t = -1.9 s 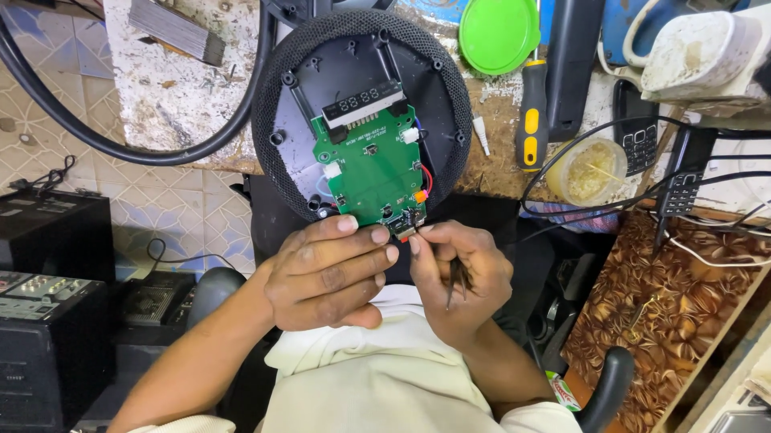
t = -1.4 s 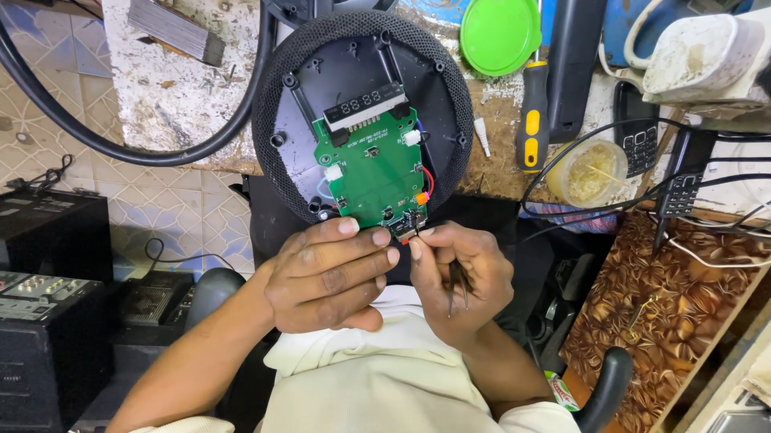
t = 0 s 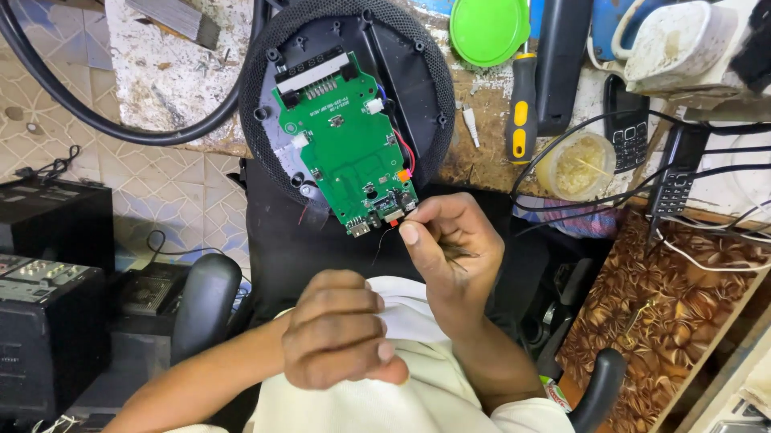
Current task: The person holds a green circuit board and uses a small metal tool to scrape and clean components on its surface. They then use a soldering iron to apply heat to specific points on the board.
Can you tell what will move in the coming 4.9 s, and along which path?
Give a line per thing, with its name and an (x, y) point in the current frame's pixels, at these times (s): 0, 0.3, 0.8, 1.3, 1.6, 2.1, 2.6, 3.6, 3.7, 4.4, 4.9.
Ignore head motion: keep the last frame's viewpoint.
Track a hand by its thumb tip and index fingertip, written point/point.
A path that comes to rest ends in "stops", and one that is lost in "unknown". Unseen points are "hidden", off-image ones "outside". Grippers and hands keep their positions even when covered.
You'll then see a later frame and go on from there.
green circuit board: (345, 144) (345, 155) (343, 157) (344, 157) (347, 156) (349, 171) stops
metal tweezers: hidden hidden hidden hidden hidden (451, 290) (455, 291) hidden hidden hidden (502, 301)
thin wire strand: (384, 236) (388, 241) (388, 239) (394, 243) (393, 244) (400, 249) (405, 258) hidden hidden (418, 251) (446, 271)
left hand: (401, 366)/(383, 345) (383, 276)/(365, 280) (391, 261)/(374, 246) (391, 272)/(392, 265) (390, 279)/(390, 268) (396, 276)/(395, 269) (392, 270)/(390, 260) (376, 280)/(367, 262) (392, 279)/(386, 254) (409, 265)/(417, 259) (424, 267)/(426, 269)
right hand: (408, 222)/(417, 224) (412, 224)/(413, 217) (410, 224)/(412, 218) (414, 228)/(415, 221) (415, 230)/(413, 222) (397, 251)/(410, 234) (413, 249)/(412, 242) (412, 249)/(408, 236) (411, 249)/(411, 237) (424, 257)/(419, 242) (456, 245)/(465, 220)

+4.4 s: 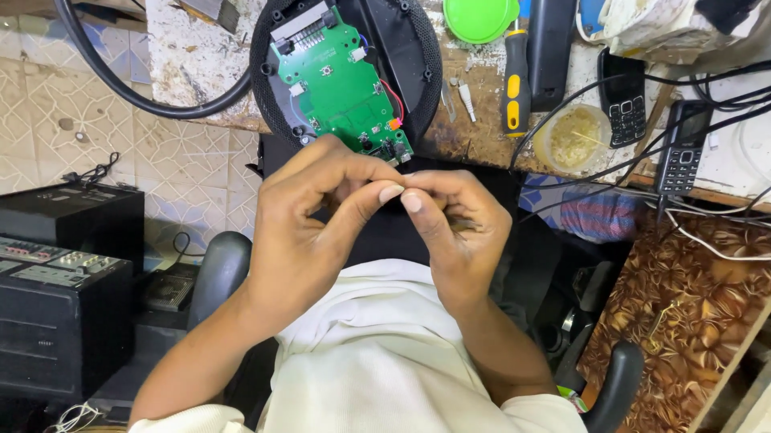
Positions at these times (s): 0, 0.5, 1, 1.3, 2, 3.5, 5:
green circuit board: (337, 93) (337, 93) (337, 93) (337, 93) (337, 93) (335, 59) (340, 86)
metal tweezers: hidden (484, 230) (471, 217) (481, 229) (466, 217) (471, 196) (442, 200)
thin wire strand: (404, 182) (419, 174) (413, 162) (422, 173) (403, 173) hidden (398, 167)
left hand: (391, 183)/(400, 182) (398, 166)/(402, 176) (398, 147)/(404, 123) (394, 166)/(404, 85) (393, 175)/(409, 119) (369, 161)/(388, 148) (379, 167)/(385, 160)
right hand: (411, 193)/(408, 183) (439, 178)/(448, 156) (422, 170)/(432, 152) (430, 179)/(436, 147) (416, 172)/(419, 167) (427, 155)/(433, 146) (404, 165)/(412, 161)

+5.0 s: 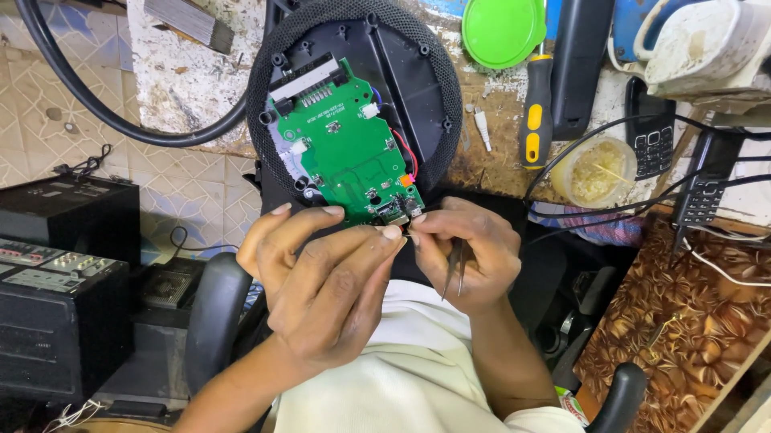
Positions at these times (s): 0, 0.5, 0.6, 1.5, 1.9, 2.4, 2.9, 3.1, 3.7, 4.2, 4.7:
green circuit board: (345, 149) (337, 140) (330, 140) (296, 128) (277, 130) (289, 130) (326, 131) (323, 130) (285, 132) (285, 132) (241, 136)
metal tweezers: (454, 265) (447, 262) (437, 268) (402, 272) (395, 264) (389, 269) (382, 276) (378, 276) (374, 277) (377, 275) hidden
thin wire strand: (407, 233) (394, 242) (385, 246) (302, 241) (298, 238) (292, 237) stops
left hand: (388, 244)/(395, 236) (374, 250)/(373, 249) (362, 250)/(364, 245) (295, 247)/(264, 244) (296, 244)/(266, 229) (280, 237)/(276, 232) (273, 250)/(275, 242) (262, 247)/(274, 242) (267, 239)/(286, 243) (268, 244)/(287, 246) (270, 245)/(286, 248)
right hand: (413, 223)/(422, 220) (410, 224)/(404, 205) (399, 231)/(396, 209) (372, 230)/(382, 209) (368, 213)/(398, 177) (365, 221)/(394, 194) (361, 228)/(390, 195) (359, 228)/(385, 195) (357, 226)/(382, 194) (358, 230)/(381, 195) (460, 173)/(481, 131)

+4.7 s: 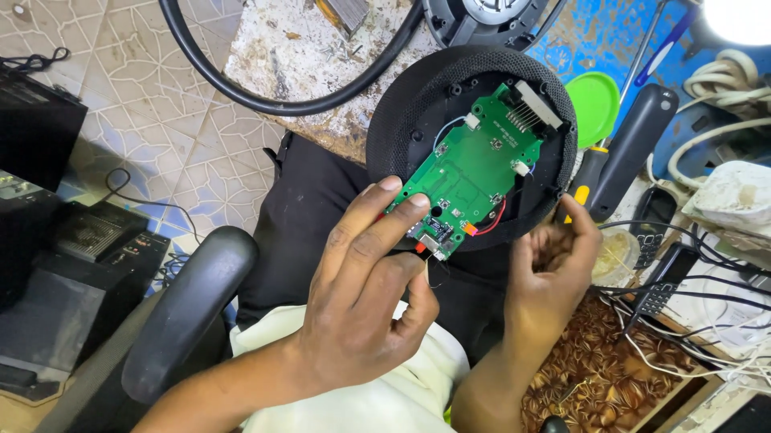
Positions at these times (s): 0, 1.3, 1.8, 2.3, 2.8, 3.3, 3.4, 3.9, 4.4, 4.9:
green circuit board: (475, 170) (482, 235) (491, 215) (482, 190) (465, 180) (460, 175) (459, 174) stops
soldering iron: hidden hidden hidden hidden (682, 387) (666, 335) (663, 330) (655, 323) (645, 340) (645, 344)
left hand: (413, 265)/(418, 270) (415, 308)/(416, 323) (431, 297)/(429, 308) (419, 275)/(421, 286) (403, 269)/(405, 279) (401, 262)/(402, 271) stops

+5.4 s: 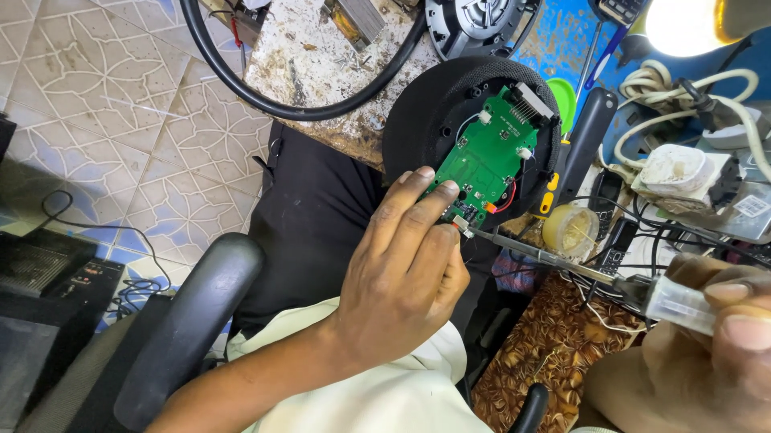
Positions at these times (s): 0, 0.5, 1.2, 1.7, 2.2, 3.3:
soldering iron: (630, 289) (626, 290) (621, 283) (618, 277) (628, 287) (638, 296)
right hand: (730, 316)/(731, 319) (716, 321)/(727, 325) (717, 313)/(721, 325) (705, 306)/(717, 311) (708, 294)/(724, 324) (726, 326)/(726, 334)

